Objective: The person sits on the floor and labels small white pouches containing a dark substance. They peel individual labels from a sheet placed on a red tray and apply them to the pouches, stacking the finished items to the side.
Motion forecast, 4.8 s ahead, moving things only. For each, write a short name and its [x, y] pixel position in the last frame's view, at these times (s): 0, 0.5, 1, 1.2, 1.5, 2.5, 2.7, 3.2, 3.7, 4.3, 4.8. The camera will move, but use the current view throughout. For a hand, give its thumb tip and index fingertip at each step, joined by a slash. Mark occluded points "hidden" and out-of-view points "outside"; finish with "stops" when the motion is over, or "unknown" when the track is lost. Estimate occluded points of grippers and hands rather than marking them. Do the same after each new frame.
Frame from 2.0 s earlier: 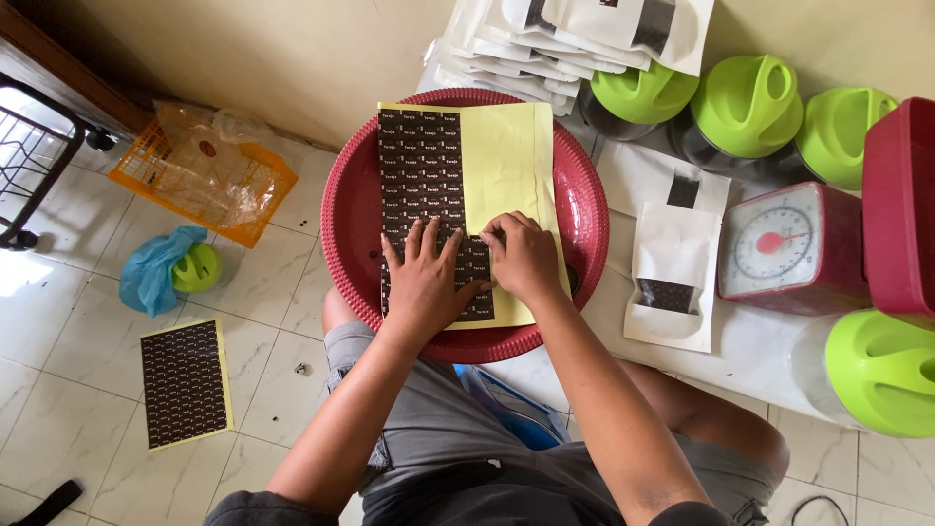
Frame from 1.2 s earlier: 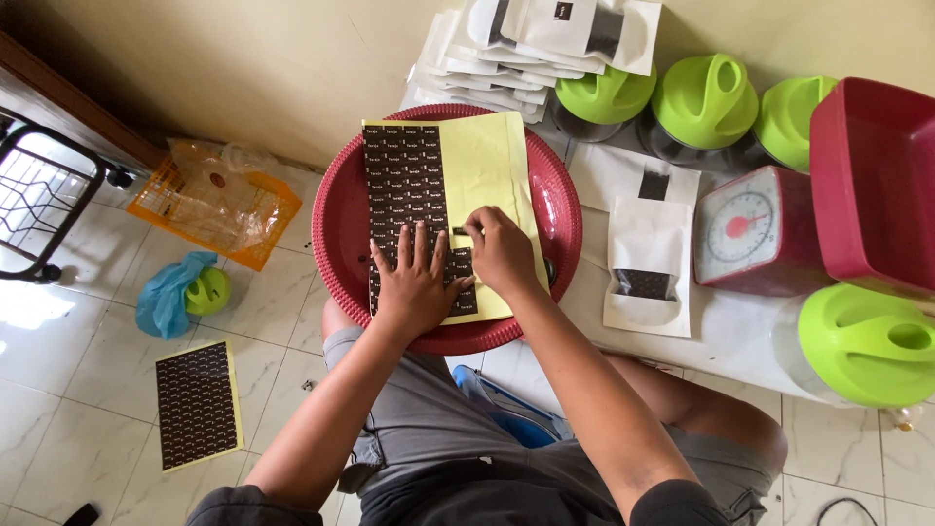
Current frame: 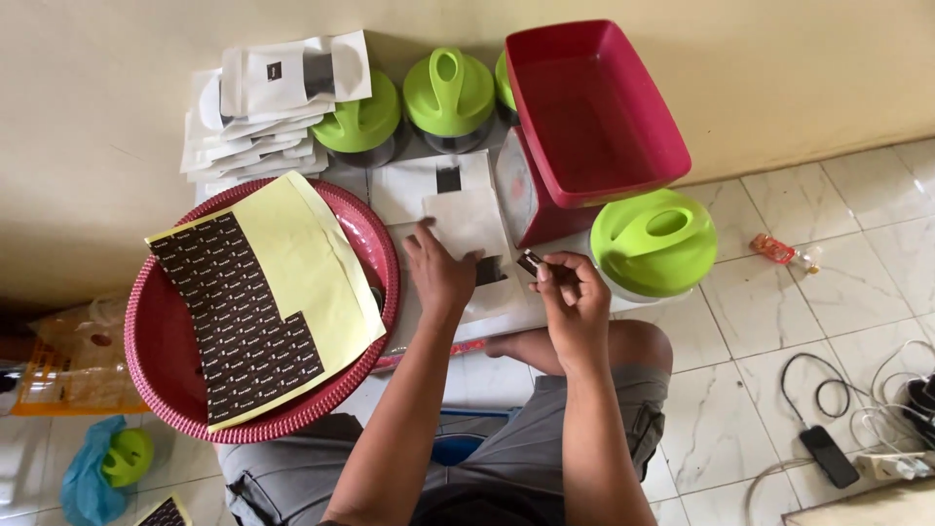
small dark brown label: [529, 263] [455, 285] [404, 327] [402, 334] [404, 318] [378, 293] [377, 295] [379, 295] [378, 298] [383, 303] [415, 314]
white pouch with dark window: [475, 245] [425, 279] [394, 347] [392, 354] [405, 324] [387, 298] [387, 300] [388, 301] [389, 304] [395, 308] [427, 319]
left hand: [479, 255]/[433, 223] [413, 253]/[414, 261] [356, 319]/[383, 335] [352, 329]/[377, 339] [370, 308]/[387, 322] [347, 276]/[370, 276] [348, 275]/[372, 277] [374, 284]/[373, 277] [372, 283]/[373, 279] [387, 289]/[384, 288] [435, 320]/[421, 300]
right hand: [545, 270]/[547, 262] [472, 286]/[503, 265] [430, 320]/[471, 304] [428, 323]/[469, 311] [429, 309]/[466, 301] [401, 282]/[425, 273] [400, 284]/[426, 277] [399, 285]/[424, 280] [398, 287]/[439, 263] [374, 298]/[387, 286] [429, 285]/[434, 286]

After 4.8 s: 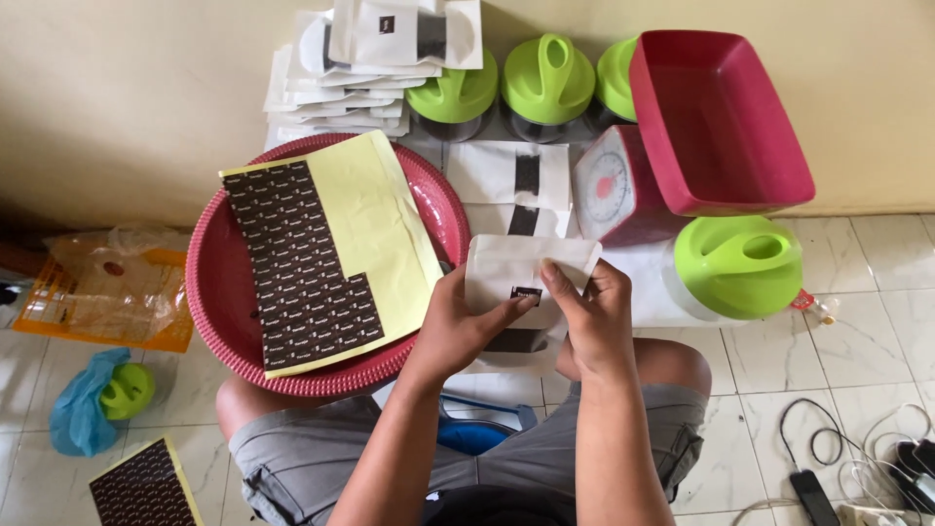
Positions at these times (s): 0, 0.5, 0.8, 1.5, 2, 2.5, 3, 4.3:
small dark brown label: [526, 295] [540, 311] [550, 306] [488, 285] [365, 255] [369, 163] [377, 18] [377, 18]
white pouch with dark window: [526, 302] [540, 317] [549, 310] [483, 290] [358, 265] [349, 183] [345, 20] [358, 14]
left hand: [553, 304]/[532, 283] [534, 278]/[533, 276] [521, 286]/[508, 282] [435, 255]/[433, 266] [285, 226]/[282, 213] [266, 256]/[280, 249] [300, 236]/[317, 235] [325, 222]/[336, 224]
right hand: [540, 269]/[542, 271] [532, 274]/[537, 279] [583, 276]/[588, 291] [544, 229]/[542, 255] [393, 308]/[396, 293] [359, 225]/[369, 195] [327, 79]/[382, 58] [367, 72]/[356, 33]

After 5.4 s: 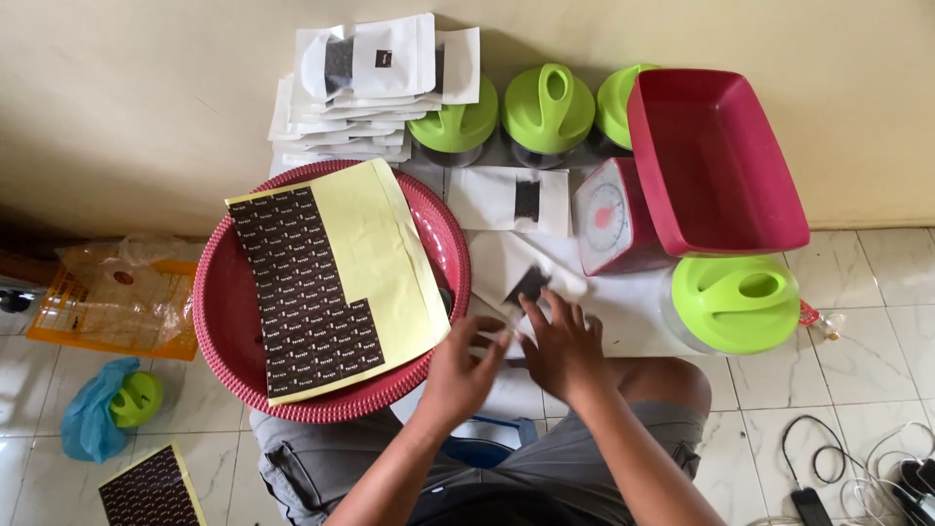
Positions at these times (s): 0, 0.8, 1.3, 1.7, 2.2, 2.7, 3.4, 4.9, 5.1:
white pouch with dark window: [523, 281] [536, 326] [539, 273] [546, 264] [526, 271] [497, 250] [493, 218] [523, 220] [529, 221]
left hand: [509, 336]/[501, 325] [526, 348]/[522, 323] [480, 294]/[461, 252] [469, 285]/[452, 252] [524, 275]/[505, 240] [488, 227]/[487, 237] [498, 188]/[486, 175] [490, 167]/[499, 173] [536, 198]/[524, 181]
right hand: [522, 336]/[523, 300] [546, 326]/[553, 312] [560, 286]/[557, 290] [575, 282]/[568, 290] [554, 285]/[549, 301] [518, 222]/[519, 235] [504, 173]/[513, 190] [540, 178]/[551, 171] [508, 182]/[526, 180]

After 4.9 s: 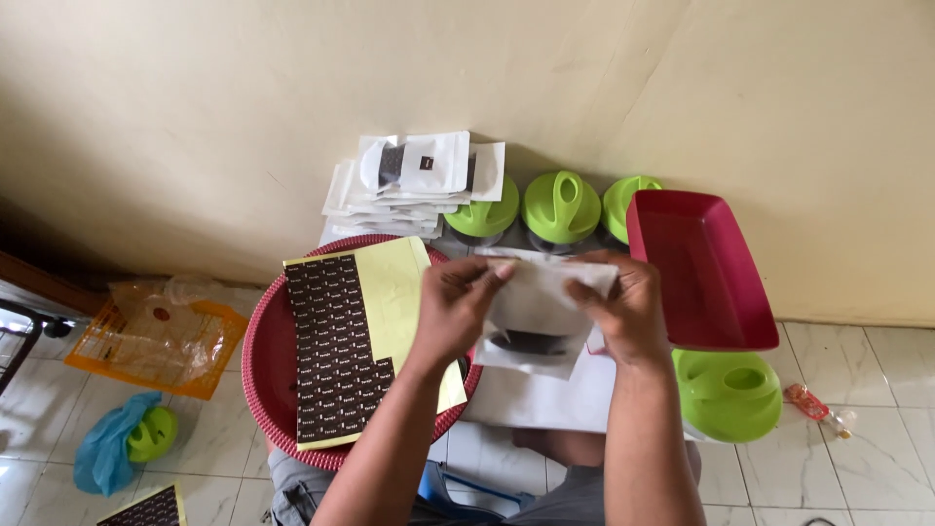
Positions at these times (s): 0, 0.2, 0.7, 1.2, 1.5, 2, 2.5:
white pouch with dark window: [538, 313] [542, 316] [536, 308] [528, 315] [527, 317] [521, 338] [521, 364]
left hand: [514, 268]/[521, 272] [548, 297]/[540, 282] [522, 270]/[526, 272] [501, 277]/[504, 275] [495, 277]/[497, 276] [492, 298]/[491, 301] [467, 322]/[458, 296]
right hand: [553, 281]/[562, 275] [528, 283]/[542, 284] [562, 263]/[562, 276] [577, 275]/[578, 291] [582, 276]/[581, 291] [558, 322]/[559, 316] [554, 404]/[553, 401]

